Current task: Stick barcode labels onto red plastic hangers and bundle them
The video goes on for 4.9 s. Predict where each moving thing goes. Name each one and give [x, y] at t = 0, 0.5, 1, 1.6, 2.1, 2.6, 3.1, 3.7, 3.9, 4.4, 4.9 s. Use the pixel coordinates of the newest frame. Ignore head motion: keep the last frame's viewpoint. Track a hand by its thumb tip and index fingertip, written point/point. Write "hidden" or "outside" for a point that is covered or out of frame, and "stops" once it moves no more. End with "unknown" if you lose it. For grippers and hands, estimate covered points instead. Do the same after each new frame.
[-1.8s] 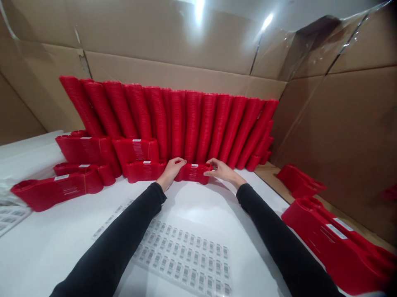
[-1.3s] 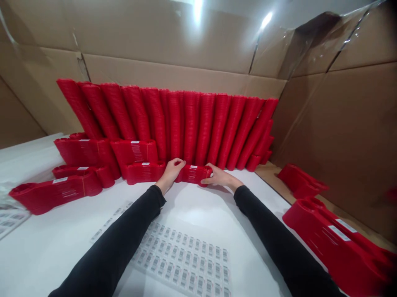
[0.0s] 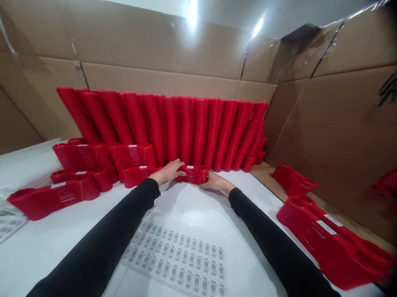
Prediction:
bunch of red plastic hangers: [293, 180] [293, 180] [293, 180] [293, 180] [293, 180] [289, 175] [202, 183] [183, 198] [184, 195] [186, 193] [184, 180]
left hand: [188, 173]/[186, 170] [188, 170]/[186, 169] [187, 163]/[186, 165] [190, 167]/[192, 166] [191, 204]/[197, 200] [185, 262]/[197, 256] [178, 174]/[182, 172] [168, 177]/[166, 183] [158, 173]/[157, 179] [161, 197]/[160, 197] [177, 187]/[173, 158]
right hand: [201, 186]/[196, 177] [203, 179]/[200, 169] [204, 177]/[201, 166] [202, 175]/[201, 161] [275, 150]/[275, 152] [287, 177]/[290, 177] [213, 192]/[213, 188] [179, 199]/[180, 194] [180, 199]/[180, 196] [182, 198]/[186, 194] [178, 189]/[185, 188]

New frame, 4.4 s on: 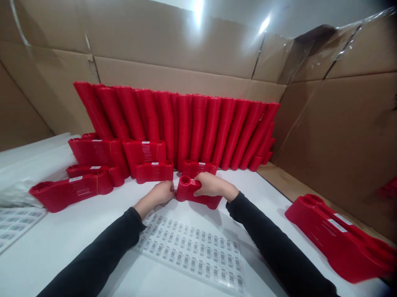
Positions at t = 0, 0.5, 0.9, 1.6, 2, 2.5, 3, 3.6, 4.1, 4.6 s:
bunch of red plastic hangers: [199, 190] [201, 177] [184, 184] [188, 204] [182, 210] [182, 211] [184, 209] [187, 207] stops
white barcode label: hidden hidden hidden hidden hidden hidden hidden [161, 202] [186, 210] [188, 211]
left hand: [174, 193]/[173, 193] [195, 184]/[190, 156] [184, 159]/[183, 150] [159, 169]/[170, 162] [154, 207]/[156, 210] [156, 207]/[157, 209] [156, 207]/[161, 206] [157, 205]/[155, 207] [189, 206]/[183, 215] [190, 207]/[184, 216]
right hand: [196, 195]/[199, 191] [195, 185]/[202, 185] [191, 188]/[180, 187] [188, 232]/[184, 226] [192, 235]/[185, 230] [192, 235]/[186, 232] [190, 233]/[186, 229] [196, 231]/[183, 220] [196, 226]/[191, 223] [197, 225]/[192, 223]

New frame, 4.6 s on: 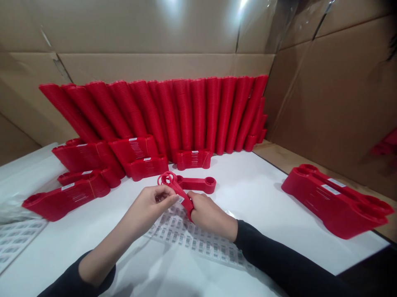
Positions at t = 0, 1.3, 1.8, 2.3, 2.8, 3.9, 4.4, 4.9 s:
bunch of red plastic hangers: [182, 196] [184, 192] [177, 202] stops
white barcode label: [181, 199] [180, 201] [175, 225] [176, 221] [174, 223] stops
white barcode label: hidden hidden hidden [148, 189] [179, 202] [180, 200] stops
left hand: [181, 196]/[178, 205] [161, 191]/[166, 168] [154, 194]/[159, 195] [152, 188]/[150, 193] [179, 198]/[180, 205] [177, 197]/[177, 203] [156, 178]/[157, 175] [148, 196]/[154, 195]
right hand: [193, 211]/[188, 210] [192, 203]/[183, 200] [195, 217]/[185, 216] [196, 216]/[187, 213] stops

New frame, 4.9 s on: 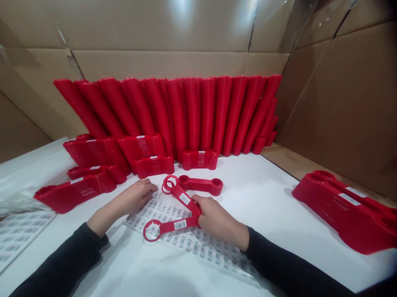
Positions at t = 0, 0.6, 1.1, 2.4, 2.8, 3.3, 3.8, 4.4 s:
bunch of red plastic hangers: [185, 203] [186, 202] [186, 204] [187, 203] [185, 203] [188, 194] [186, 203] [185, 205]
white barcode label: [181, 224] [181, 222] [179, 226] [180, 225] [177, 225] [184, 213] [181, 223] [181, 228]
white barcode label: [185, 199] [184, 198] [183, 200] [177, 215] [175, 214] [181, 207] [178, 216] [178, 221]
white barcode label: hidden [152, 188] [176, 184] [186, 198] [183, 196] [182, 201] [178, 213] [177, 217]
left hand: [153, 194]/[159, 193] [154, 187]/[151, 190] [176, 184]/[173, 187] [185, 194]/[181, 203] [178, 188]/[170, 180] [161, 197]/[168, 198] [154, 195]/[158, 199] [137, 214]/[145, 205]
right hand: [203, 218]/[193, 214] [204, 217]/[196, 213] [202, 219]/[194, 214] [202, 215]/[189, 208] [200, 217]/[187, 209] [206, 207]/[191, 198] [205, 217]/[192, 211] [204, 217]/[193, 213]

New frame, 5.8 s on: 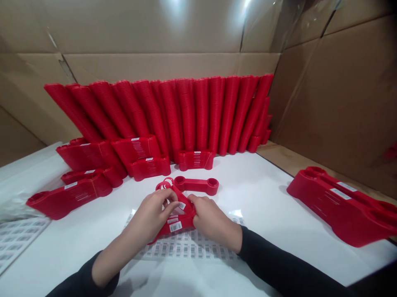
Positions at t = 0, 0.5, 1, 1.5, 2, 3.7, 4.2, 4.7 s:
bunch of red plastic hangers: [182, 206] [180, 207] [183, 197] [180, 200] [182, 215] [215, 212] [209, 217] [208, 220]
sheet of barcode labels: [182, 238] [182, 238] [182, 238] [182, 238] [177, 233] [149, 238] [147, 247] [148, 258]
white barcode label: [176, 226] [174, 230] [180, 217] [179, 224] [193, 240] hidden hidden hidden
white barcode label: [181, 205] [178, 204] [180, 205] [177, 215] [186, 232] hidden hidden hidden
left hand: [178, 201]/[176, 208] [169, 188]/[166, 185] [155, 199]/[168, 188] [142, 196]/[145, 198] [156, 234]/[166, 215] [188, 208]/[189, 208] [191, 216]/[192, 216] [191, 219]/[191, 219]
right hand: [199, 216]/[188, 211] [198, 218]/[186, 213] [201, 207]/[186, 197] [199, 209]/[182, 201] [201, 213]/[179, 206] [209, 216]/[195, 206] [207, 225]/[193, 216] [205, 227]/[192, 220]

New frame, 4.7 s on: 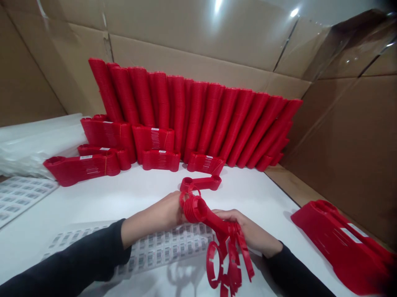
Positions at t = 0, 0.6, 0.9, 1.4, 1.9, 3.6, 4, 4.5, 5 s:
bunch of red plastic hangers: [218, 224] [235, 204] [237, 203] [237, 208] [243, 202] hidden hidden hidden hidden
sheet of barcode labels: [150, 246] [164, 209] [166, 216] [158, 231] [172, 216] [186, 194] [186, 194] [190, 189] [190, 184]
left hand: [199, 220]/[198, 220] [175, 197]/[166, 195] [175, 198]/[163, 201] [186, 211]/[177, 207] [174, 212]/[169, 204] [157, 189]/[151, 185] [157, 187]/[150, 187] [153, 183]/[146, 180] [146, 174]/[137, 173]
right hand: [215, 231]/[201, 221] [233, 210]/[220, 200] [235, 208]/[221, 199] [233, 213]/[221, 204] [241, 208]/[229, 202] unknown

